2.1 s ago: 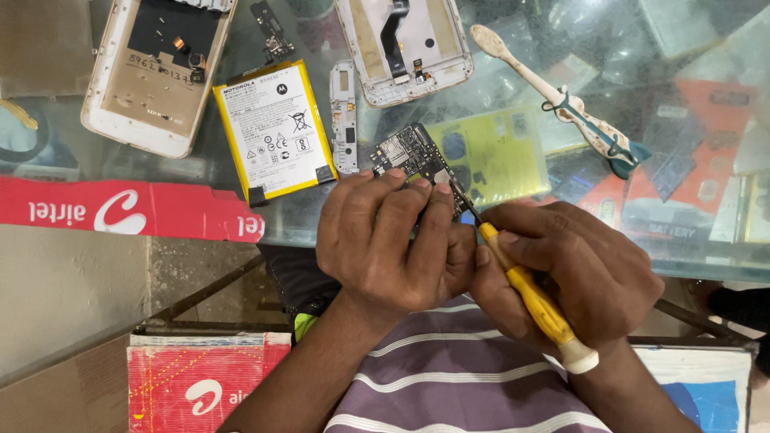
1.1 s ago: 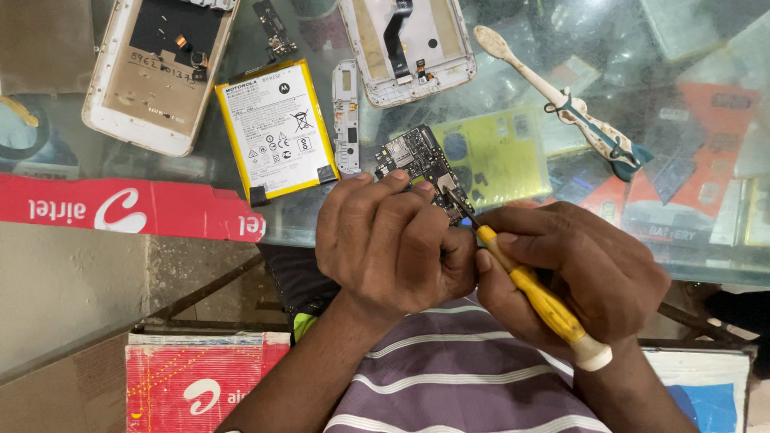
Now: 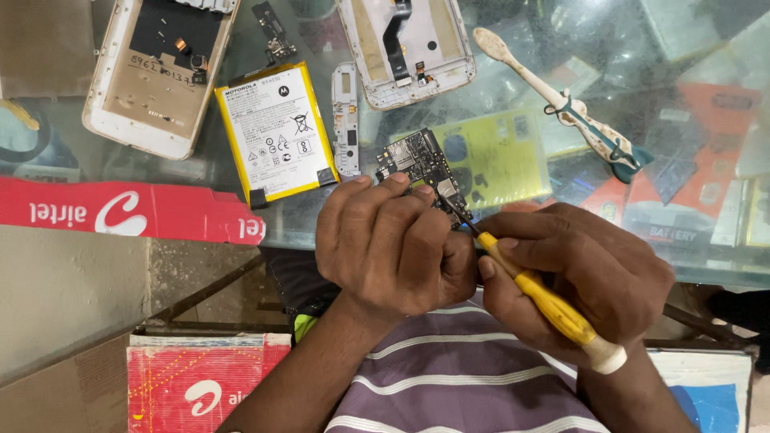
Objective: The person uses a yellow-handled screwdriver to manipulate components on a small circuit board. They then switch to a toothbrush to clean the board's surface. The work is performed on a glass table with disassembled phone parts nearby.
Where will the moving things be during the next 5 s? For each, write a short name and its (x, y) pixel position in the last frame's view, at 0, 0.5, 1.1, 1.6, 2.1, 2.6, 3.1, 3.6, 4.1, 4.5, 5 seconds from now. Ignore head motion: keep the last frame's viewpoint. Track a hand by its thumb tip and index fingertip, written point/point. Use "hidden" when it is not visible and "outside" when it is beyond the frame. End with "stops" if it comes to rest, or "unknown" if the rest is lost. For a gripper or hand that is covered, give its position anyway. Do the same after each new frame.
yellow-handled screwdriver: (529, 283) (527, 278) (529, 281) (536, 278) (544, 275) (523, 268) (597, 240) (545, 249) (524, 262) (513, 263) (532, 268)
black phone motherboard with silver shields: (425, 179) (425, 178) (426, 179) (427, 179) (427, 179) (427, 178) (428, 166) (422, 155) (422, 158) (424, 156) (420, 161)
left hand: (436, 219)/(431, 216) (435, 216)/(432, 216) (437, 215)/(431, 214) (443, 217)/(433, 216) (442, 217)/(433, 216) (440, 219)/(434, 216) (443, 204)/(439, 185) (436, 209)/(434, 171) (444, 216)/(437, 179) (449, 216)/(439, 175) (447, 217)/(434, 181)
right hand: (480, 246)/(514, 244) (482, 241)/(518, 243) (483, 246)/(518, 247) (490, 243)/(528, 245) (495, 239)/(544, 209) (485, 255)/(484, 223) (566, 221)/(539, 183) (504, 216)/(534, 209) (492, 226)/(520, 227) (488, 222)/(514, 228) (506, 213)/(535, 235)

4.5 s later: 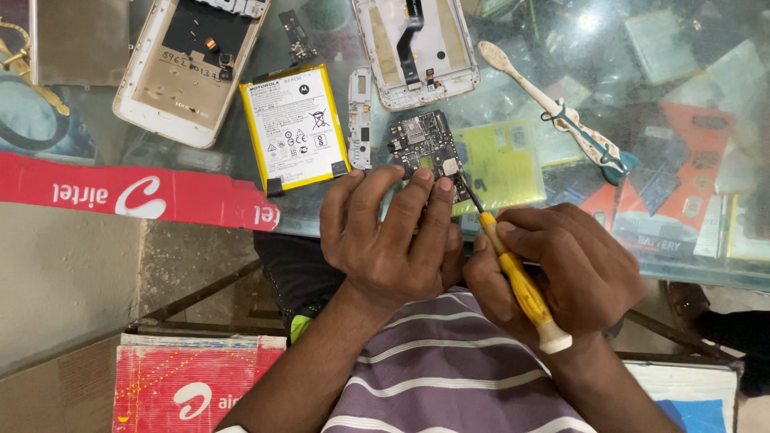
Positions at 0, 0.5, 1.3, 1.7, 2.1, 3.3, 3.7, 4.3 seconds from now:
yellow-handled screwdriver: (510, 262) (528, 267) (502, 276) (524, 283) (501, 284) (506, 281) (516, 295) (497, 296)
black phone motherboard with silver shields: (428, 159) (424, 164) (423, 168) (416, 176) (417, 180) (414, 186) stops
left hand: (450, 216)/(442, 177) (448, 217)/(437, 184) (445, 217)/(436, 189) (434, 221)/(431, 197) (436, 219)/(435, 198) (433, 222)/(430, 205) (432, 234)/(432, 206) (434, 231)/(433, 210)
right hand: (487, 223)/(512, 228) (504, 215)/(531, 235) (479, 233)/(504, 240) (495, 230)/(524, 245) (477, 245)/(502, 251) (493, 236)/(517, 254) (489, 252)/(518, 260) (475, 259)/(499, 264)

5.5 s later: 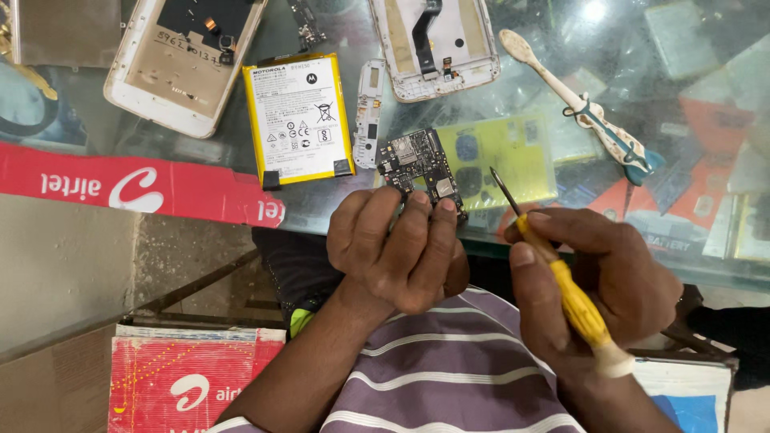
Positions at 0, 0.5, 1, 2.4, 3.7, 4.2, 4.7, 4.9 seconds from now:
yellow-handled screwdriver: (559, 271) (541, 256) (527, 257) (531, 268) (528, 266) (543, 256) (525, 239) (524, 238)
black phone motherboard with silver shields: (422, 180) (431, 157) (430, 156) (427, 163) (426, 165) (428, 163) stops
left hand: (443, 228)/(445, 198) (450, 218)/(452, 172) (452, 219)/(452, 175) (456, 220)/(445, 183) (455, 223)/(445, 186) (452, 218)/(448, 185) (454, 210)/(449, 181) (456, 212)/(451, 182)
right hand: (530, 231)/(545, 218) (510, 215)/(540, 209) (502, 222)/(523, 221) (500, 231)/(524, 234) (499, 230)/(526, 234) (517, 221)/(549, 209) (492, 214)/(515, 194) (492, 212)/(514, 196)

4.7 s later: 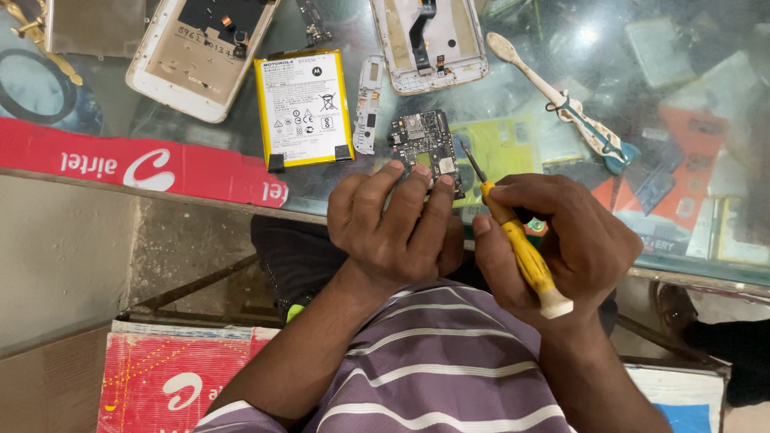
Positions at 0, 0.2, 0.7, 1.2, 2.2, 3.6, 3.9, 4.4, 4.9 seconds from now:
yellow-handled screwdriver: (514, 230) (513, 229) (522, 249) (523, 251) (527, 256) (503, 263) (511, 258) (505, 256) (512, 259)
left hand: (448, 205)/(443, 177) (450, 207)/(446, 179) (452, 206)/(447, 177) (451, 206)/(443, 178) (449, 209)/(441, 185) (443, 203)/(438, 184) (446, 205)/(439, 184) (419, 205)/(421, 173) (465, 231)/(418, 191)
right hand: (483, 206)/(504, 187) (483, 205)/(503, 189) (495, 212)/(519, 212) (488, 212)/(512, 212) (490, 217)/(513, 220) (476, 238)/(496, 231) (479, 231)/(499, 228) (476, 233)/(494, 227) (483, 235)/(502, 229)

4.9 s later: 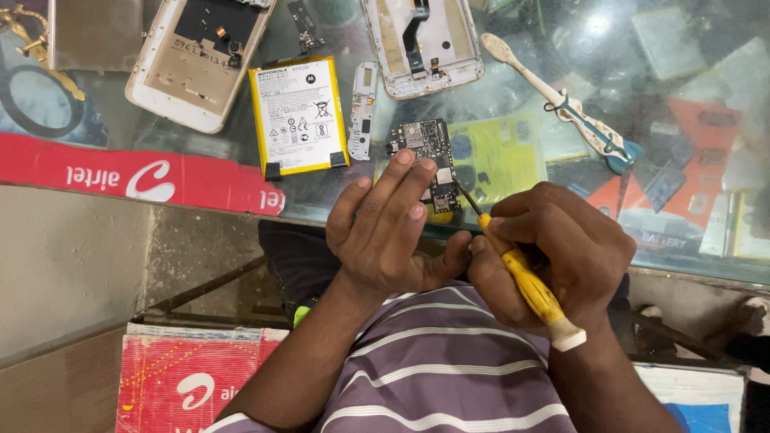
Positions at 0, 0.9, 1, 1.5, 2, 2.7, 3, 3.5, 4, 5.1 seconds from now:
yellow-handled screwdriver: (515, 261) (517, 265) (518, 266) (517, 271) (525, 270) (517, 271) (520, 273) (517, 272) (494, 282) (503, 272)
left hand: (466, 232)/(417, 194) (453, 236)/(435, 195) (454, 238)/(436, 197) (453, 242)/(434, 198) (454, 244)/(439, 197) (454, 244)/(437, 200) (453, 243)/(438, 197) (456, 244)/(440, 198) (447, 243)/(439, 197) (450, 240)/(441, 193)
right hand: (485, 236)/(504, 230) (482, 230)/(506, 230) (480, 233)/(504, 233) (479, 233)/(504, 233) (488, 230)/(511, 233) (477, 228)/(502, 228) (481, 229)/(509, 232) (476, 228)/(505, 231) (457, 247)/(474, 241) (474, 239)/(500, 237)

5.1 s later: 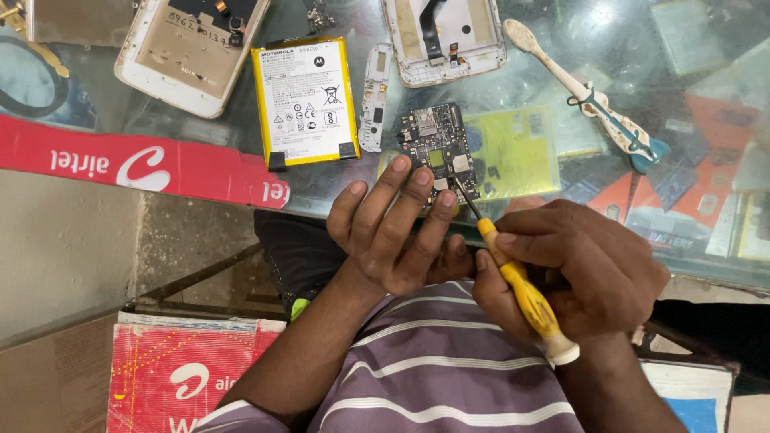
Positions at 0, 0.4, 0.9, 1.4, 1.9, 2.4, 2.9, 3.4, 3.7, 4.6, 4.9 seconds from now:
yellow-handled screwdriver: (513, 272) (506, 273) (502, 270) (529, 263) (515, 261) (513, 259) (527, 260) (526, 261) (527, 259) (511, 265) (523, 264)
right hand: (483, 237)/(511, 235) (475, 239)/(488, 235) (465, 243)/(473, 246) (499, 218)/(526, 228) (483, 223)/(510, 227) (484, 222)/(514, 232) (494, 219)/(523, 223) (491, 220)/(520, 224) (491, 220)/(522, 224) (488, 225)/(508, 231) (491, 223)/(523, 227)

